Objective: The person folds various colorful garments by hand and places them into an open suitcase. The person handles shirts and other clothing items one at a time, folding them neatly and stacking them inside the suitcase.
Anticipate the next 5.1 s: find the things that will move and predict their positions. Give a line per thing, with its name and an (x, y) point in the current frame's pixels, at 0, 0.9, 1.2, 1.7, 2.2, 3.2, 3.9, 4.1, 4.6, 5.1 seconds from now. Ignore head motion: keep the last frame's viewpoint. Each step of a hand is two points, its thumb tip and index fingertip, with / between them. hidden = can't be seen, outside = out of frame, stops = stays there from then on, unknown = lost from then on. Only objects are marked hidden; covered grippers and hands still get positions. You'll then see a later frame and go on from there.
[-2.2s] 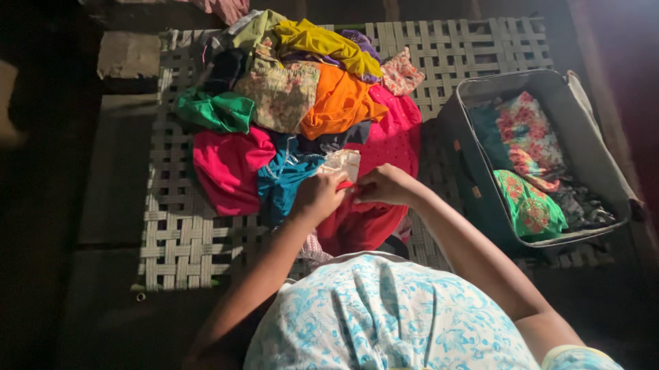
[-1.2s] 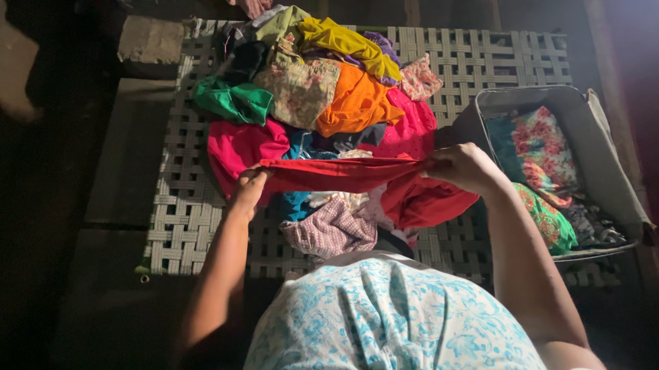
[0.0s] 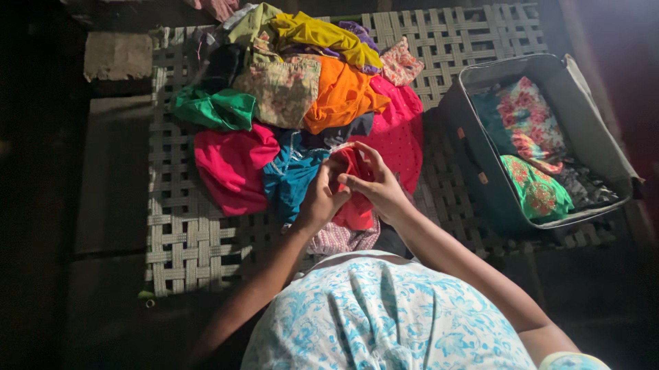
red garment: (355, 195) (360, 187) (369, 178) (375, 168) (422, 189) (538, 206) (593, 160) (571, 161) (554, 166) (554, 166)
left hand: (352, 191)/(343, 164) (350, 184)/(348, 161) (334, 179)/(343, 156) (309, 198)/(310, 180) (343, 185)/(342, 188) (564, 192)/(554, 191) (561, 148)/(548, 142) (563, 148)/(547, 142) (525, 171)/(510, 163) (427, 231)/(412, 222)
right hand: (346, 177)/(354, 143) (361, 183)/(355, 150) (389, 179)/(387, 135) (382, 178)/(383, 127) (525, 171)/(524, 142) (584, 214)/(582, 196) (617, 192)/(606, 177) (591, 186)/(587, 179) (584, 191)/(577, 182) (537, 193)/(533, 176)

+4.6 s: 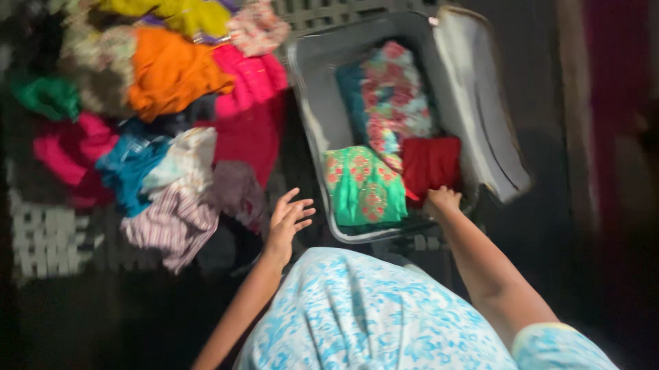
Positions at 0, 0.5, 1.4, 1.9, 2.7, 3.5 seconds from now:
pink and white striped garment: (172, 226) (172, 226) (172, 226) (135, 207) outside outside
left hand: (297, 204)/(297, 190) (203, 265)/(202, 251) (53, 349)/(63, 333) (23, 315)/(35, 302) outside outside
right hand: (425, 199)/(426, 187) (347, 213)/(345, 194) (171, 260)/(160, 253) (168, 241)/(161, 228) outside outside

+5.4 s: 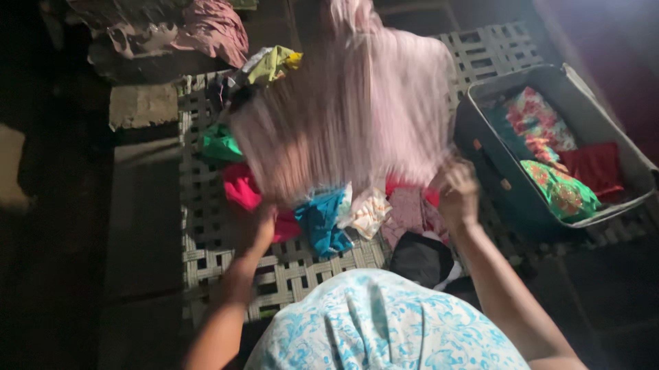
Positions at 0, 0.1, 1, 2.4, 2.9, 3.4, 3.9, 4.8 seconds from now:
pink and white striped garment: (345, 113) (347, 199) (354, 232) (340, 204) (341, 165) (330, 150) (306, 162) (322, 224)
left hand: (270, 206)/(269, 211) (282, 240)/(278, 244) (235, 200)/(237, 201) (321, 180)/(322, 159) (323, 120)/(307, 101) (333, 131)/(314, 101) (254, 169)/(233, 136) (257, 185)/(256, 205)
right hand: (455, 171)/(447, 177) (423, 240)/(429, 235) (486, 175)/(481, 168) (379, 234)/(380, 222) (398, 220)/(401, 199) (318, 208)/(314, 189) (322, 182)/(321, 172) (350, 193)/(337, 196)

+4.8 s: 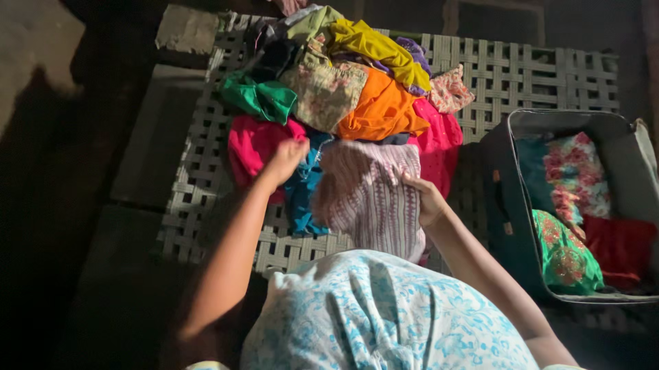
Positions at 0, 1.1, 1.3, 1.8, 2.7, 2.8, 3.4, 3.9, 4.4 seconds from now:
pink and white striped garment: (375, 195) (388, 188) (393, 182) (356, 179) (405, 174) (404, 178) (386, 160) (387, 146) (416, 169)
left hand: (316, 137)/(306, 156) (334, 155)/(329, 146) (328, 170)/(343, 183) (315, 146)/(315, 142) (337, 163)/(362, 171) (331, 149)/(364, 158) (340, 124)/(342, 122) (344, 124)/(329, 95) (395, 173)/(396, 135)
right hand: (406, 176)/(392, 174) (433, 169)/(413, 159) (435, 160)/(421, 158) (422, 171)/(418, 161) (459, 168)/(426, 144) (471, 170)/(437, 143) (467, 143)/(462, 138) (453, 132)/(452, 124) (448, 144)/(458, 140)

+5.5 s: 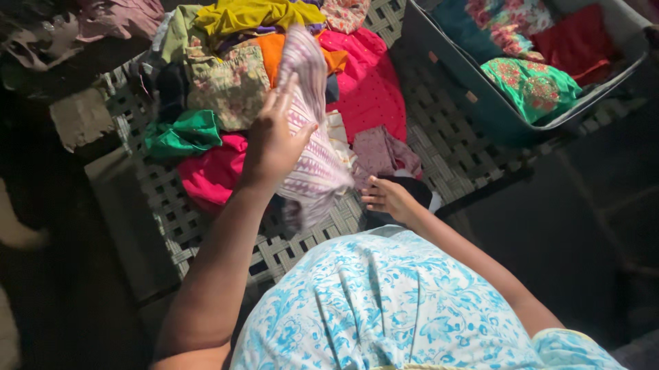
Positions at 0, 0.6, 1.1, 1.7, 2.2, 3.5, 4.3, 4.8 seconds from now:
pink and white striped garment: (309, 139) (286, 126) (307, 172) (313, 173) (336, 176) (341, 199) (520, 201) (527, 197)
left hand: (311, 127)/(288, 75) (294, 127)/(230, 88) (281, 196)/(297, 132) (242, 212)/(264, 155) (304, 172)/(311, 162) (312, 188)/(316, 176) (473, 201)/(474, 176) (529, 180)/(522, 176)
right hand: (374, 179)/(369, 183) (352, 185)/(356, 155) (353, 171)/(338, 124) (334, 140)/(326, 125) (348, 142)/(333, 137) (399, 202)/(402, 182) (540, 198)/(520, 174) (556, 195)/(538, 193)

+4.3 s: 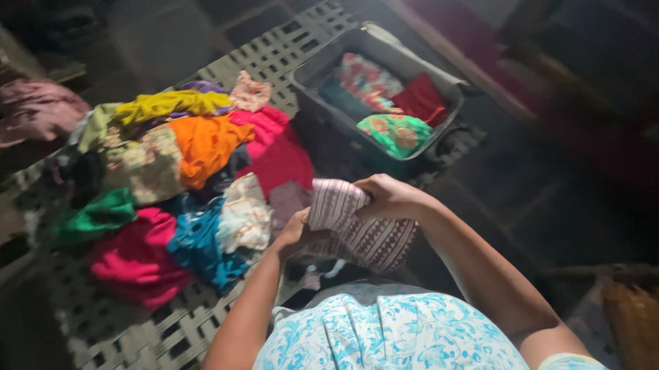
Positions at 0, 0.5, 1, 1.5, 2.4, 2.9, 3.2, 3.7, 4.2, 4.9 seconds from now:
pink and white striped garment: (360, 224) (387, 219) (427, 141) (431, 91) (417, 115) (411, 122) (413, 126) (416, 133) stops
black garment: (314, 269) (314, 269) (314, 269) (314, 269) (314, 269) (314, 269) (314, 269) (314, 269) (322, 280) (326, 208)
mauve patterned garment: (289, 202) (289, 202) (289, 202) (289, 202) (289, 202) (289, 202) (289, 202) (289, 202) (289, 202) (302, 242)
left hand: (331, 231)/(333, 210) (383, 206)/(381, 203) (408, 136)/(396, 129) (413, 113)/(399, 109) (414, 142)/(407, 132) (409, 146)/(401, 131) (410, 151)/(402, 136) (422, 164)/(415, 147) (350, 278)/(327, 285) (345, 245)/(344, 241)
right hand: (360, 219)/(348, 202) (405, 214)/(396, 215) (450, 131)/(445, 126) (452, 100)/(445, 92) (444, 121)/(427, 104) (425, 127)/(404, 113) (440, 133)/(414, 121) (436, 125)/(422, 110) (405, 169)/(390, 163) (321, 199)/(317, 207)

